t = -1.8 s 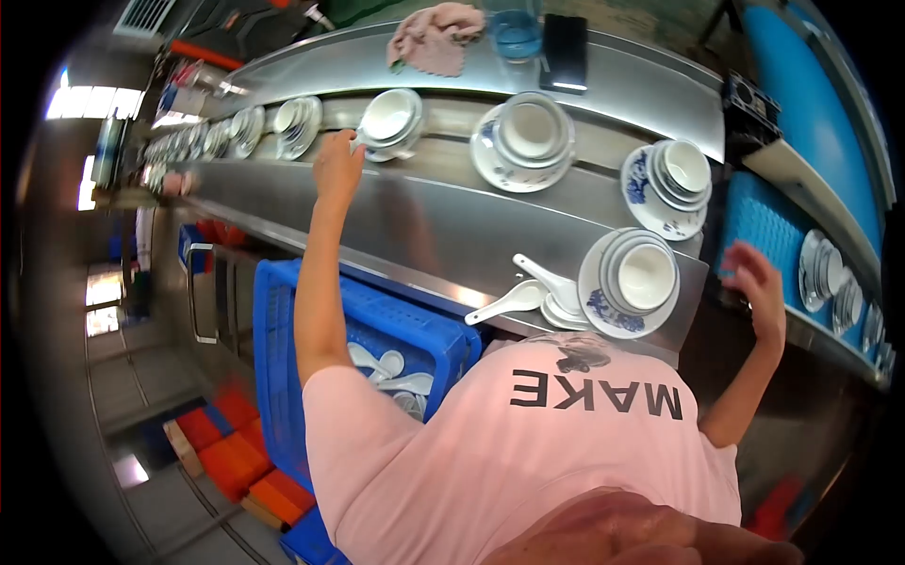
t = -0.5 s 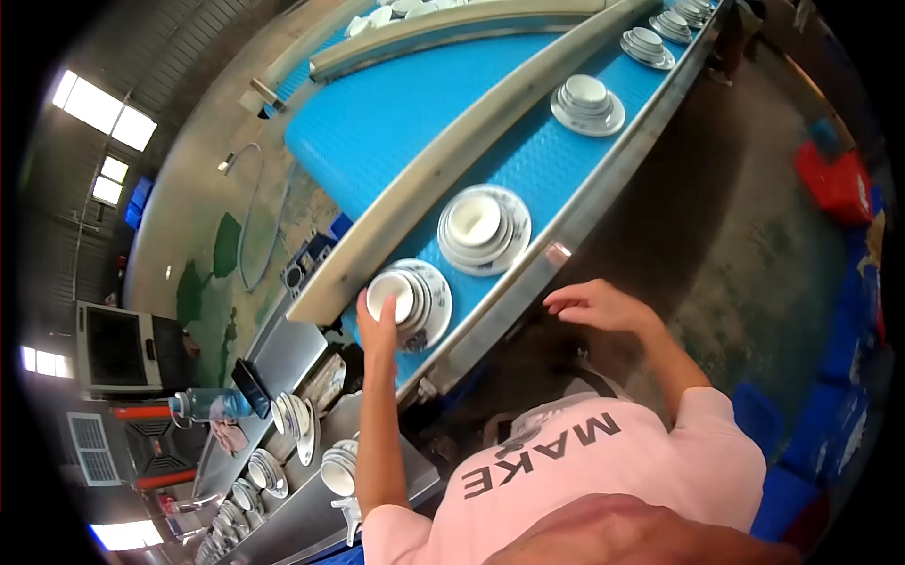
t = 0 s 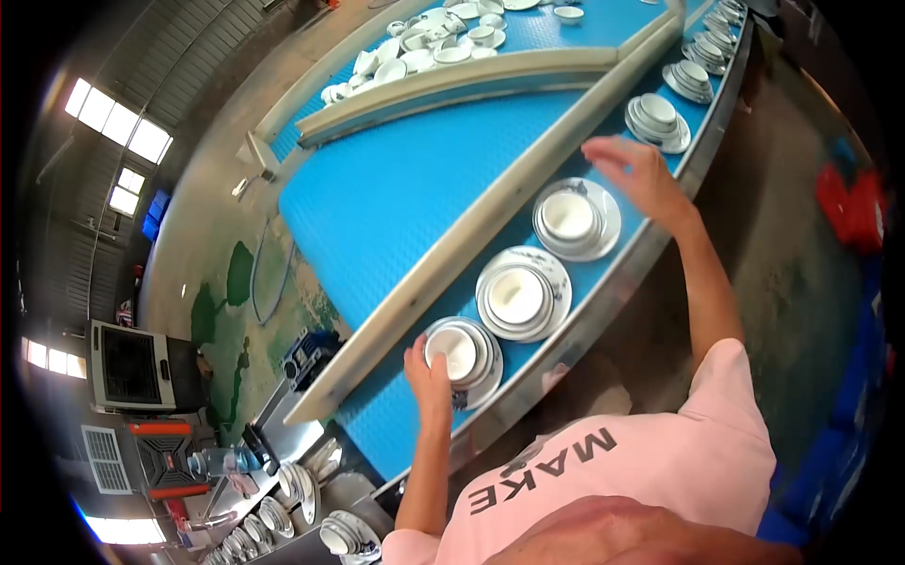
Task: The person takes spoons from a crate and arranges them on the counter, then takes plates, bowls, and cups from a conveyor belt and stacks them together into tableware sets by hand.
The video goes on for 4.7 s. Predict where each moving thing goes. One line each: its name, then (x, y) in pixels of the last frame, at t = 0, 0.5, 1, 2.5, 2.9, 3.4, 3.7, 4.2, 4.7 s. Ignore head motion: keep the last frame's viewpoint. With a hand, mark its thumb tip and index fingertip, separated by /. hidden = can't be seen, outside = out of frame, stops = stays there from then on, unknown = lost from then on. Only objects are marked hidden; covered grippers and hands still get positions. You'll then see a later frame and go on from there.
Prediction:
white plate with stacked bowls and cup: (297, 489) (297, 489) (297, 489) (297, 489) (297, 489) (297, 489) (288, 504) (260, 552) (244, 564)
blue-patterned plate with stacked bowls and cup: (460, 362) (465, 374) (439, 394) (370, 443) (370, 443) (362, 444) (373, 425) (323, 485) (316, 479)
white plate with stacked bowls and cup: (522, 294) (522, 294) (522, 294) (522, 294) (522, 294) (522, 294) (522, 294) (522, 294) (426, 374)
small white cup: hidden hidden hidden outside (235, 549) outside stops
left hand: (438, 356)/(425, 338) (457, 364)/(430, 365) (432, 380)/(402, 385) outside (237, 551)/(238, 546) (257, 546)/(266, 542) (284, 519)/(286, 512) (266, 546)/(254, 539) outside
right hand: (601, 161)/(593, 146) (469, 49)/(466, 43) (395, 61)/(403, 53) (407, 529)/(394, 523) (404, 536)/(400, 525) (322, 460)/(303, 439) (342, 446)/(329, 423) (295, 508)/(295, 493) (339, 461)/(325, 441)

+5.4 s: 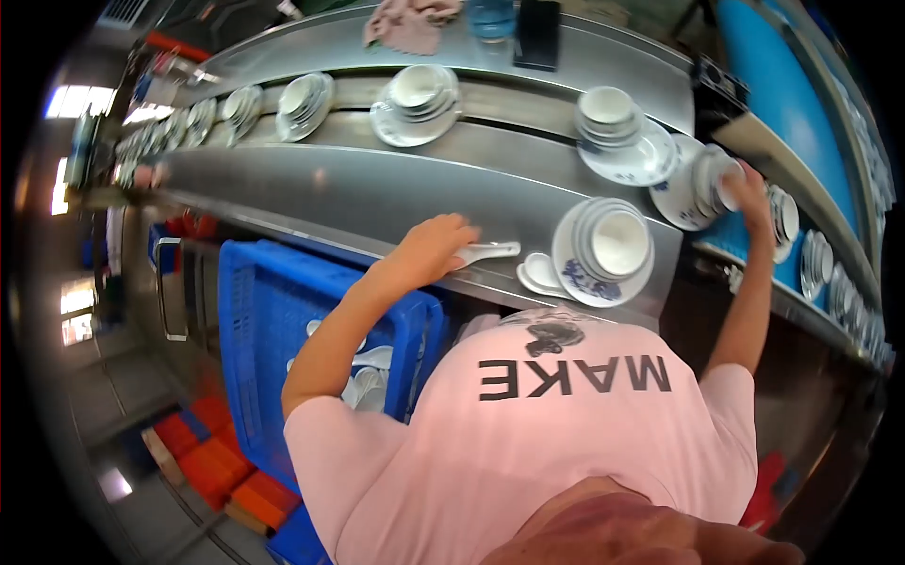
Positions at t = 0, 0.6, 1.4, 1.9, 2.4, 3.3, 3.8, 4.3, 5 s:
blue-patterned plate with stacked bowls and cup: (622, 137) (561, 116) (502, 119) (502, 119) (502, 119) (502, 119) hidden hidden hidden
white plate with stacked bowls and cup: (700, 184) (687, 168) stops
patterned plate with stacked bowls and cup: (808, 250) (808, 250) (755, 207) (745, 208) (738, 203) (699, 205) stops
blue-patterned plate with stacked bowls and cup: hidden (810, 258) (810, 258) (810, 258) (810, 258) (781, 239) (741, 229) (746, 248) (750, 194)
white ceramic spoon: (484, 251) (367, 130) hidden hidden hidden hidden hidden hidden hidden
white ceramic spoon: (543, 270) (543, 270) (539, 257) (461, 173) (504, 143) hidden hidden hidden hidden
white ceramic spoon: (534, 282) (534, 282) (524, 275) (444, 236) (444, 236) hidden hidden hidden hidden
bunch of white ceramic spoons: hidden hidden hidden hidden hidden hidden (460, 414) (485, 396) (442, 371)
left hand: (460, 258)/(469, 237) (381, 131)/(379, 127) (514, 241)/(512, 233) (430, 162)/(428, 163) (561, 191)/(556, 181) (485, 194)/(476, 181) (410, 398)/(388, 401) (512, 411)/(474, 392) (440, 351)/(423, 348)
right hand: (727, 180)/(724, 166) (611, 174)/(605, 171) (759, 199)/(758, 180) (755, 195)/(749, 177) (733, 173)/(729, 160) (784, 236)/(783, 220) (745, 194)/(743, 179) (737, 187)/(729, 174) (797, 244)/(801, 228)

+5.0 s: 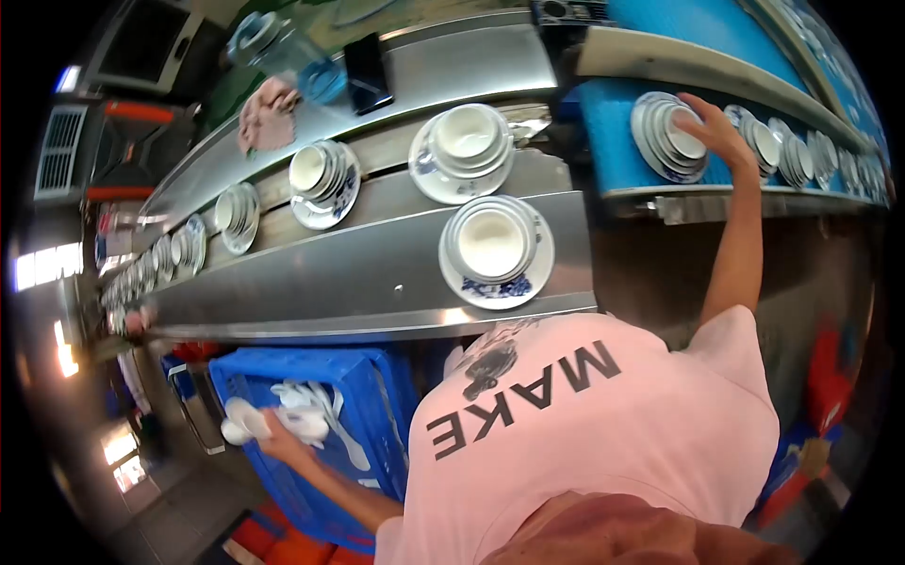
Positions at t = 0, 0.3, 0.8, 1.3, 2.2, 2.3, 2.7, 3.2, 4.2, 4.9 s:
blue-patterned plate with stacked bowls and cup: (670, 136) (632, 138) (476, 156) (367, 148) stops
patterned plate with stacked bowls and cup: (754, 143) (754, 143) (754, 143) (754, 143) (537, 133) (514, 138) stops
blue-patterned plate with stacked bowls and cup: hidden hidden hidden hidden (723, 132) (723, 132) (723, 132) (702, 145) (516, 143) (501, 135)
patterned plate with stacked bowls and cup: hidden hidden hidden hidden (789, 149) (789, 149) (789, 149) (789, 149) (789, 149) (731, 134)
bunch of white ceramic spoons: (271, 422) (237, 324) (248, 250) (314, 242) (394, 211) (398, 204) (332, 246) (348, 260) (347, 229) (336, 243)
left hand: (265, 408)/(265, 408) (229, 302)/(231, 299) (245, 232)/(247, 233) (312, 218)/(314, 217) (376, 228)/(383, 207) (380, 219)/(386, 197) (332, 215)/(334, 215) (342, 227)/(342, 223) (349, 197)/(352, 190) (328, 202)/(337, 207)
right hand: (681, 120)/(684, 97) (670, 115)/(662, 95) (567, 117)/(563, 103) (657, 96)/(651, 69) (576, 107)/(569, 88) (550, 108)/(543, 90) (620, 85)/(617, 66) (708, 149)/(706, 124) (558, 106)/(558, 94) (732, 98)/(737, 83)

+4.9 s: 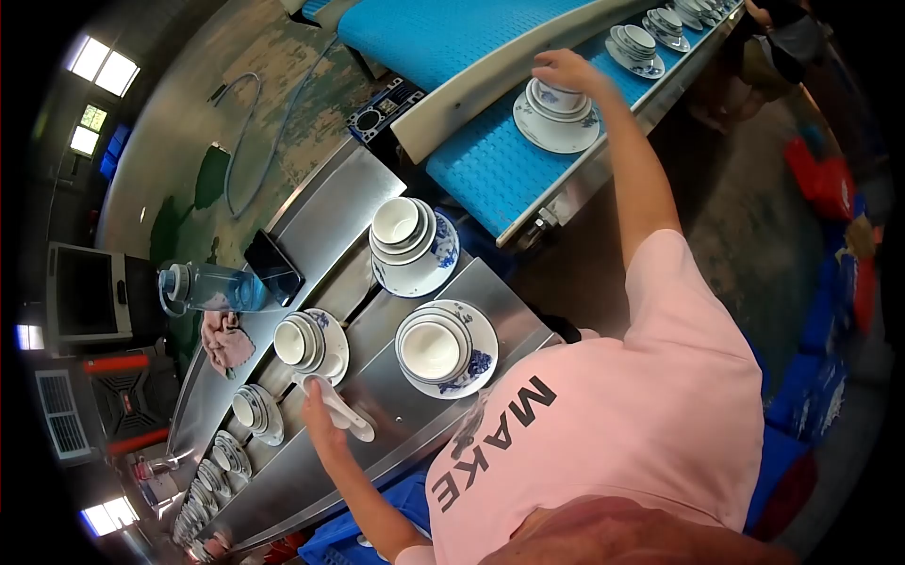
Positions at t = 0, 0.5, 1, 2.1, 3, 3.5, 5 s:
patterned plate with stacked bowls and cup: (557, 113) (473, 188) (391, 265) (313, 344) stops
blue-patterned plate with stacked bowls and cup: (635, 51) (635, 51) (635, 51) (583, 90) (381, 275) (277, 402) (277, 402)
blue-patterned plate with stacked bowls and cup: hidden hidden hidden hidden (595, 82) (613, 71) (388, 271)
bunch of white ceramic spoons: (337, 407) (342, 406) (343, 400) (358, 408) (328, 392) (327, 401) hidden
left hand: (312, 382)/(321, 381) (316, 379)/(321, 374) (321, 376)/(323, 364) (334, 389)/(340, 395) (318, 379)/(323, 372) (320, 383)/(327, 387) (315, 472)/(310, 466)
right hand: (543, 76)/(540, 57) (507, 147)/(492, 127) (416, 210)/(400, 197) (595, 76)/(597, 71) (396, 228)/(393, 209) (581, 58)/(586, 43) (396, 223)/(391, 214)

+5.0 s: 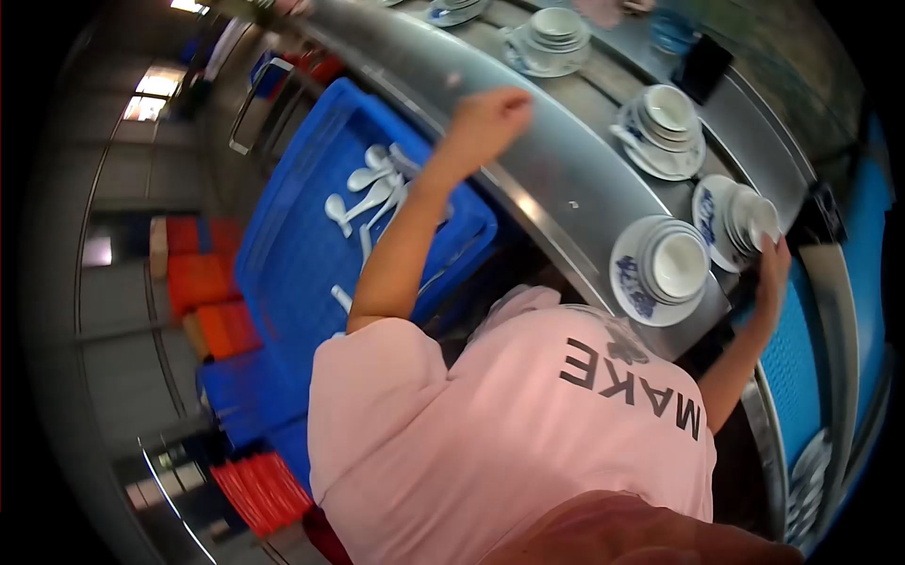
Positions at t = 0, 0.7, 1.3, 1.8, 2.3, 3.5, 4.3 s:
blue-patterned plate with stacked bowls and cup: (660, 268) (660, 268) (696, 287) (798, 292) (857, 247) stops
blue-patterned plate with stacked bowls and cup: (735, 222) (706, 171) stops
patterned plate with stacked bowls and cup: hidden hidden (829, 440) (829, 440) (815, 427) (799, 332) (732, 154)
white plate with stacked bowls and cup: hidden hidden hidden hidden hidden (815, 455) (809, 426)
bunch of white ceramic spoons: (403, 191) (414, 217) (400, 195) (592, 169) (650, 198) (684, 241) (652, 221)
left hand: (517, 110)/(517, 101) (427, 239)/(423, 189) (396, 204)/(392, 178) (543, 167)/(583, 141) (652, 180)/(651, 172) (687, 211)/(687, 205) (677, 185)/(670, 191)
right hand: (765, 232)/(766, 223) (744, 205)/(750, 192) (722, 278)/(724, 245) (783, 262)/(786, 252) (823, 438)/(835, 435) (790, 299)/(798, 277) (828, 414)/(831, 407)

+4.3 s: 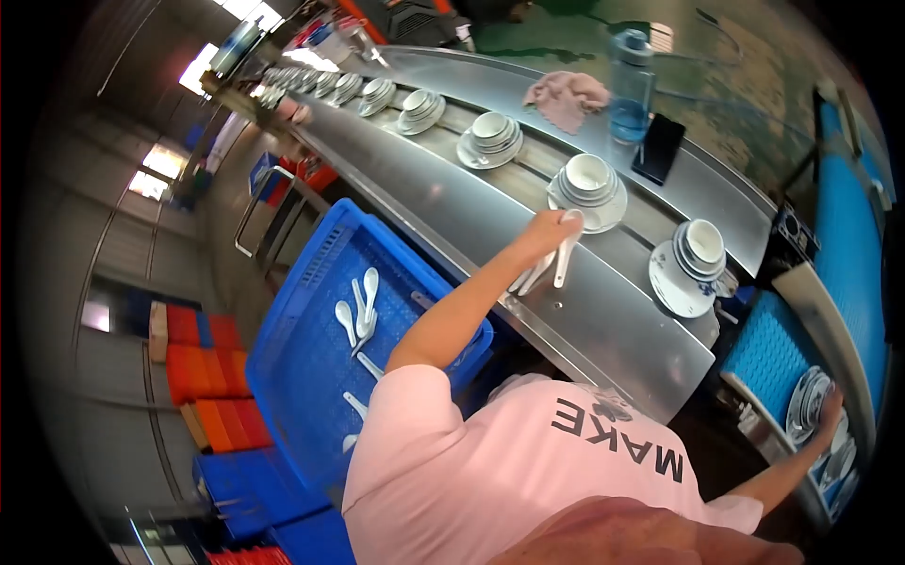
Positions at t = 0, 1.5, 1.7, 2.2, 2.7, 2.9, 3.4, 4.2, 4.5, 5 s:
white plate with stacked bowls and cup: (812, 405) (708, 260) stops
patterned plate with stacked bowls and cup: hidden (819, 408) (819, 408) (805, 392) (738, 318) (723, 289) stops
patterned plate with stacked bowls and cup: hidden (840, 439) (840, 439) (840, 439) (840, 439) (840, 439) (815, 404) (752, 331) (756, 317) (745, 302)
bunch of white ceramic spoons: (553, 254) (550, 256) (557, 253) (538, 260) (572, 264) (578, 289) (574, 318) (696, 305) (678, 279) (678, 279)
bunch of white ceramic spoons: (359, 308) (359, 308) (359, 308) (359, 308) (359, 308) (359, 308) (359, 308) (359, 308) (359, 308) (406, 338)
left hand: (578, 223)/(577, 231) (578, 214)/(572, 204) (600, 224)/(608, 207) (587, 229)/(585, 219) (579, 251)/(576, 247) (608, 245)/(609, 239) (586, 287)/(586, 282) (682, 282)/(678, 276) (530, 264)/(528, 254) (417, 337)/(386, 330)
right hand: (833, 385)/(834, 378) (731, 284)/(734, 268) (801, 320)/(807, 299) (821, 387)/(827, 379) (763, 326)/(769, 307) (758, 309)/(760, 297) (839, 395)/(837, 393) (783, 333)/(788, 315) (780, 328)/(784, 314) (776, 316)/(774, 302)

